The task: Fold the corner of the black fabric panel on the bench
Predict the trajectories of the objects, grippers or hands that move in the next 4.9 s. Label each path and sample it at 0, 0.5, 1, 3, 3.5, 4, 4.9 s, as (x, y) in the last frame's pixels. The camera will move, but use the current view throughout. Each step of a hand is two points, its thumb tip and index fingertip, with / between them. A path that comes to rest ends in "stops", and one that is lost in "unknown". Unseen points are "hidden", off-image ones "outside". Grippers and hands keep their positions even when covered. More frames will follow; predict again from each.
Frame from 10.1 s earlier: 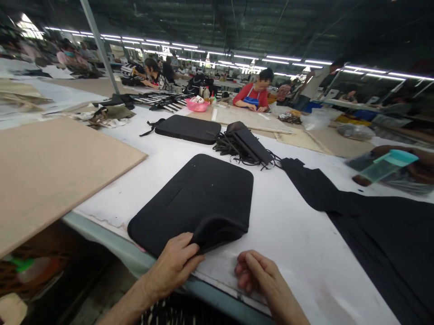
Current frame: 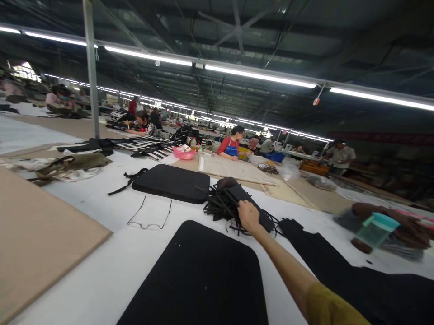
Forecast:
black fabric panel: (245, 202) (247, 200) (246, 240) outside outside outside outside
right hand: (235, 211)/(237, 210) (261, 204)/(265, 205) (254, 292)/(251, 296) outside/(186, 321) (226, 310)/(229, 278) (223, 286)/(225, 264) (202, 288)/(203, 260)

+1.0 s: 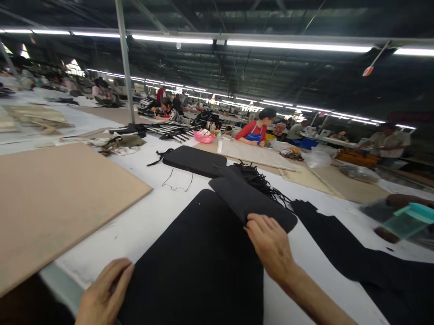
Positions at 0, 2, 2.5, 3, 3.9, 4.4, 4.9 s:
black fabric panel: (250, 199) (171, 308) (200, 278) (202, 272) (199, 270) (198, 263) (200, 266)
right hand: (250, 227)/(248, 230) (203, 263)/(203, 240) (231, 245)/(236, 229) (231, 232)/(234, 220) (214, 228)/(216, 213) stops

